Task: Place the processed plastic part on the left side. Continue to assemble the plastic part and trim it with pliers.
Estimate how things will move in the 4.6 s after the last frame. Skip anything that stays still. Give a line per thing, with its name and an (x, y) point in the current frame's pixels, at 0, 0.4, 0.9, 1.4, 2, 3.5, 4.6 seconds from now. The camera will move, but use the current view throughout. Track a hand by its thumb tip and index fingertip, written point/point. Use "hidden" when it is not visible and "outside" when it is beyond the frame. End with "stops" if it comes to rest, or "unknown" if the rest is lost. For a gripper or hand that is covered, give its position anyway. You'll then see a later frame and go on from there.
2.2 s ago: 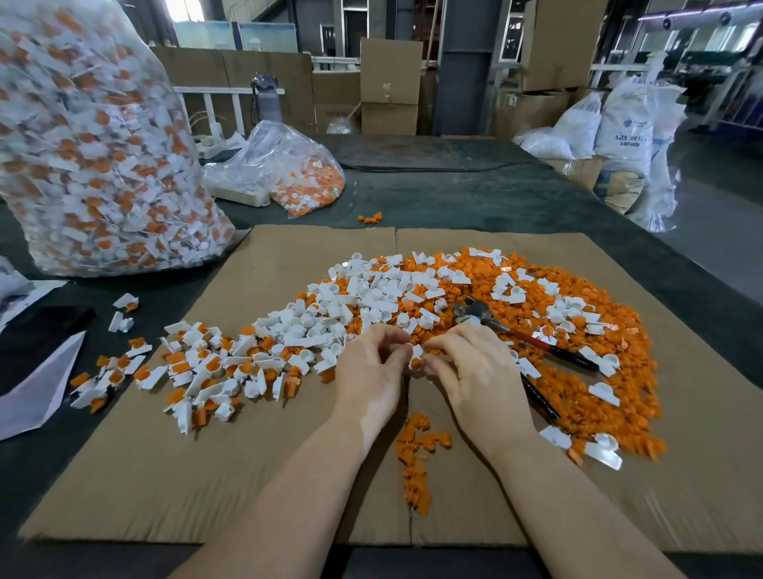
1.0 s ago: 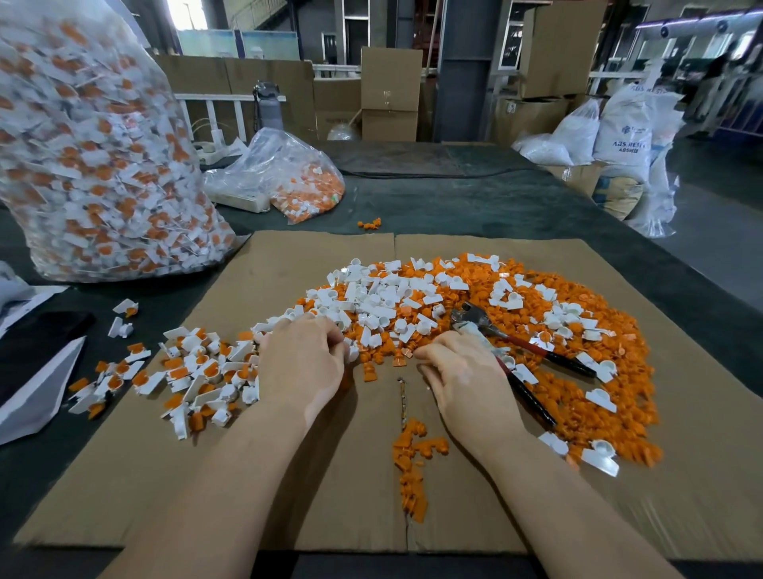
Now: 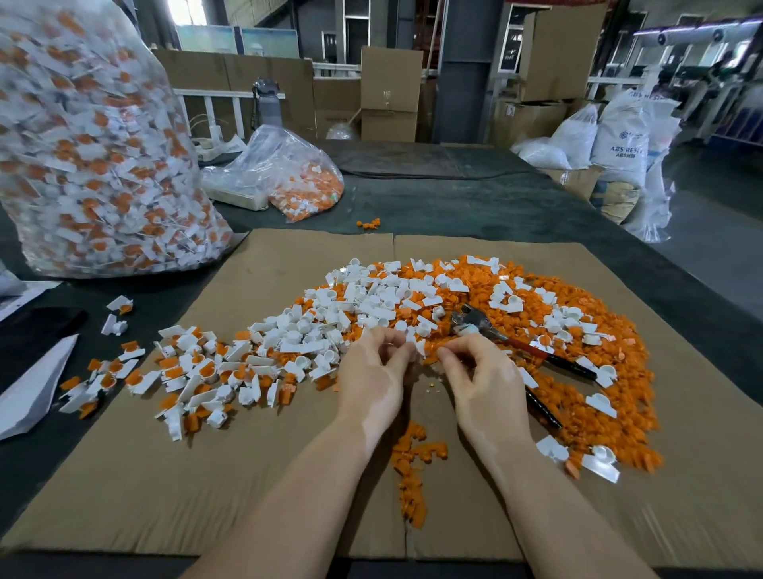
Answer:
red and black handled pliers: (509, 345) (509, 345) (509, 345) (509, 345) (509, 345) (462, 356) (502, 338)
white plastic clip: (417, 346) (417, 353) (414, 349) (419, 351) (416, 353) (406, 323) (412, 346)
small orange plastic insert: (441, 350) (447, 349) (430, 358) (426, 359) (424, 358) (408, 322) hidden
left hand: (414, 340)/(414, 340) (411, 341)/(417, 341) (409, 347)/(414, 342) (415, 354)/(420, 348) (414, 353)/(422, 340) (401, 321)/(399, 312) (401, 339)/(413, 325)
right hand: (438, 348)/(436, 348) (447, 349)/(446, 351) (429, 359)/(435, 373) (428, 358)/(429, 372) (427, 364)/(423, 346) (448, 359)/(452, 390) (475, 339)/(503, 329)

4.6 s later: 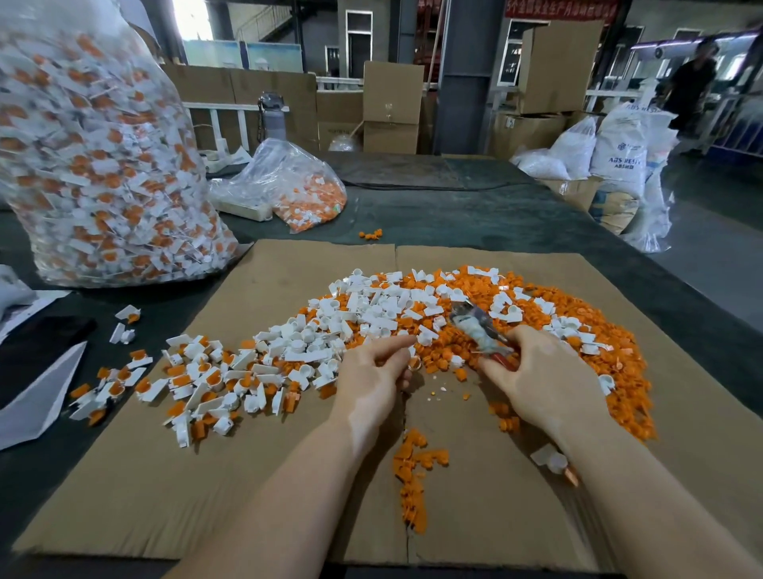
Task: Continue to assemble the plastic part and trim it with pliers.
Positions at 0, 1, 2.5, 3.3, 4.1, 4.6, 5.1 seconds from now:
red and black handled pliers: (501, 347) (513, 357) (513, 357) (504, 356) (544, 320) (556, 312) (544, 321)
white plastic clip: (414, 355) (424, 364) (421, 372) (299, 334) hidden hidden hidden
heap of orange and white plastic parts: (608, 394) (608, 394) (608, 394) (608, 394) (602, 433) (565, 379) (521, 346)
left hand: (403, 348)/(415, 334) (436, 388)/(435, 352) (430, 372)/(434, 346) (320, 338)/(314, 320) (594, 431)/(589, 397) (616, 453)/(633, 435) (513, 350)/(532, 324)
right hand: (475, 348)/(503, 338) (433, 375)/(430, 372) (435, 375)/(428, 367) (500, 350)/(508, 348) (527, 313)/(543, 322) (540, 305)/(553, 316) (533, 315)/(542, 326)

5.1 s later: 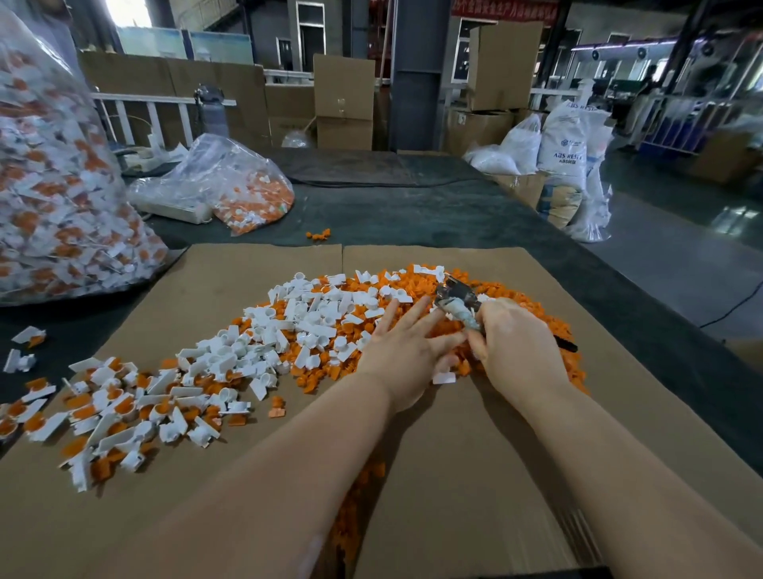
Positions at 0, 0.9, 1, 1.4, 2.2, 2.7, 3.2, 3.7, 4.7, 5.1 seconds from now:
red and black handled pliers: (482, 320) (478, 340) stops
heap of orange and white plastic parts: (459, 346) (425, 342) stops
white plastic clip: hidden hidden hidden (424, 358) (357, 365) (361, 371) (362, 371) (368, 375) stops
left hand: (455, 350)/(473, 322) (354, 357)/(359, 348) (355, 359)/(360, 352) (374, 376)/(371, 350) (359, 364)/(353, 353) (360, 365)/(357, 369) (363, 363)/(359, 368) (369, 371)/(368, 372) (378, 381)/(373, 384) (375, 381)/(370, 385)
right hand: (471, 314)/(480, 325) (428, 363)/(443, 363) (431, 367)/(439, 357) (417, 354)/(422, 352) (385, 385)/(386, 375) (382, 389)/(382, 377) (385, 382)/(385, 360) (388, 385)/(382, 380) (386, 386)/(388, 380) (380, 386)/(385, 394)

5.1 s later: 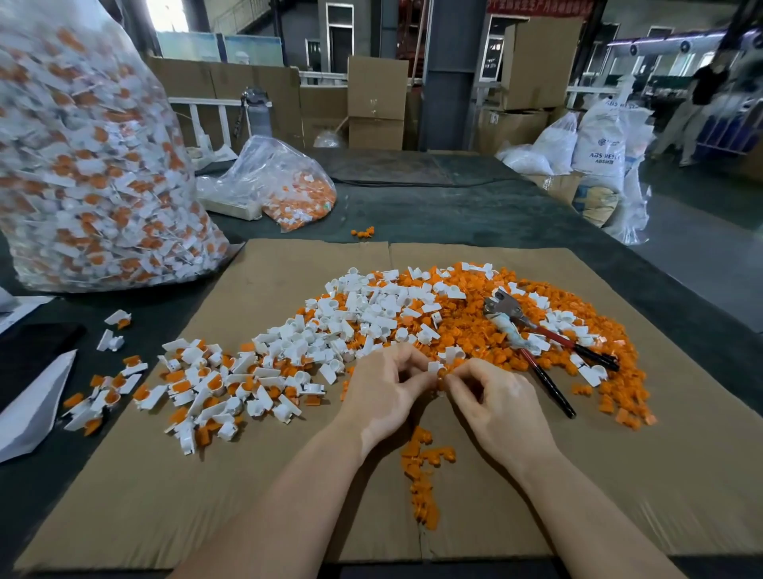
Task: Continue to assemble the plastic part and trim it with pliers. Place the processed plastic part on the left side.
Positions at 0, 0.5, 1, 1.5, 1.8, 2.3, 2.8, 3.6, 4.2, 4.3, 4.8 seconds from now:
red and black handled pliers: (534, 338) (534, 338) (534, 338) (534, 338) (534, 338) (534, 338) (534, 333) (459, 351) (457, 357) (455, 357) (511, 347)
white plastic clip: (434, 368) (434, 372) (430, 369) (424, 359) (424, 362) (423, 356) (416, 337) (401, 317) (400, 322) (397, 322) (413, 352)
small orange plastic insert: (442, 372) (441, 376) (437, 370) (433, 363) (433, 364) hidden hidden (406, 313) hidden hidden hidden
left hand: (440, 370)/(436, 373) (437, 374)/(437, 376) (431, 370)/(431, 372) (425, 359)/(425, 361) (427, 360)/(432, 349) (433, 355)/(433, 350) (428, 333)/(425, 329) (401, 318)/(402, 316) (400, 321)/(397, 321) (398, 321)/(397, 319) (408, 348)/(416, 340)
right hand: (444, 375)/(448, 383) (441, 378)/(452, 391) (437, 371)/(448, 384) (433, 373)/(437, 365) (436, 374)/(426, 344) (449, 362)/(455, 328) (522, 335)/(556, 323) (452, 357)/(454, 378) (432, 349)/(457, 372) (430, 354)/(454, 374) (484, 353)/(520, 329)

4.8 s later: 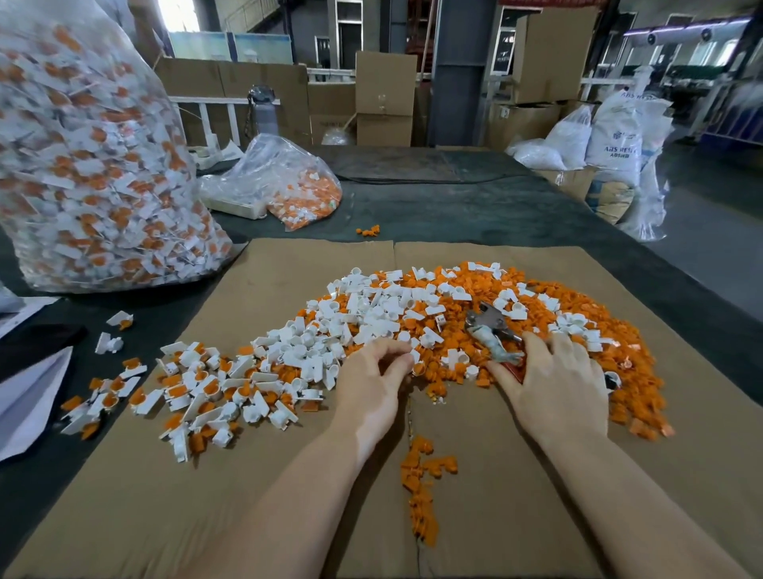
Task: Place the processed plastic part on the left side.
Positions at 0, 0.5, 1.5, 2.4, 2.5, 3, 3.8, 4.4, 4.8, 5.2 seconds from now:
white plastic clip: (415, 357) (419, 364) (262, 335) hidden hidden hidden hidden hidden hidden hidden
white plastic clip: hidden hidden hidden hidden (435, 326) (421, 342) (422, 360) stops
small orange plastic insert: hidden hidden hidden hidden hidden (437, 350) (438, 366) (437, 368) (430, 365) (436, 367)
left hand: (409, 353)/(417, 344) (412, 353)/(419, 349) (251, 321)/(256, 320) (440, 324)/(444, 314) (438, 327)/(440, 321) (424, 333)/(429, 323) (422, 361)/(428, 353) (426, 360)/(433, 358) (422, 359)/(431, 355) (432, 361)/(431, 356)
right hand: (490, 358)/(528, 333) (423, 384)/(422, 375) (452, 365)/(453, 367) (469, 373)/(458, 366) (462, 379)/(450, 374) (448, 379)/(438, 350) (440, 371)/(449, 386) (433, 375)/(444, 389) (434, 375)/(427, 348) (433, 375)/(428, 351)

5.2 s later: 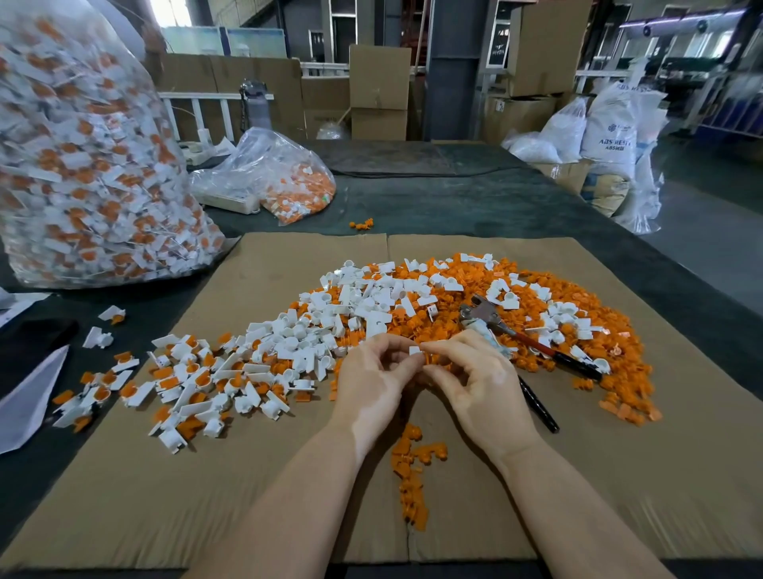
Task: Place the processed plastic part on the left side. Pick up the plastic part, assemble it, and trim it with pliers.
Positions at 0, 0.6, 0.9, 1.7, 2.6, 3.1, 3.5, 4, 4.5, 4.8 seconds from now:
red and black handled pliers: (513, 345) (509, 347) (479, 337) (451, 355) (511, 345) stops
white plastic clip: (415, 351) (409, 342) (401, 326) (388, 319) (413, 355) (411, 353) (259, 317) hidden hidden hidden
small orange plastic insert: (427, 356) (416, 336) (410, 327) hidden hidden hidden hidden hidden hidden hidden
left hand: (423, 350)/(422, 346) (417, 347)/(417, 343) (406, 326)/(404, 324) (390, 320)/(388, 318) (407, 344)/(412, 335) (400, 342)/(409, 334) (247, 306)/(255, 299) (375, 332)/(380, 320) (389, 344)/(405, 338) (380, 348)/(401, 336)
right hand: (423, 364)/(419, 340) (491, 351)/(525, 335) (463, 332)/(477, 346) (422, 343)/(446, 376) (447, 355)/(443, 333) (432, 361)/(433, 359) (451, 360)/(441, 355) (445, 382)/(436, 373) (440, 381)/(432, 375) (441, 378)/(432, 371)

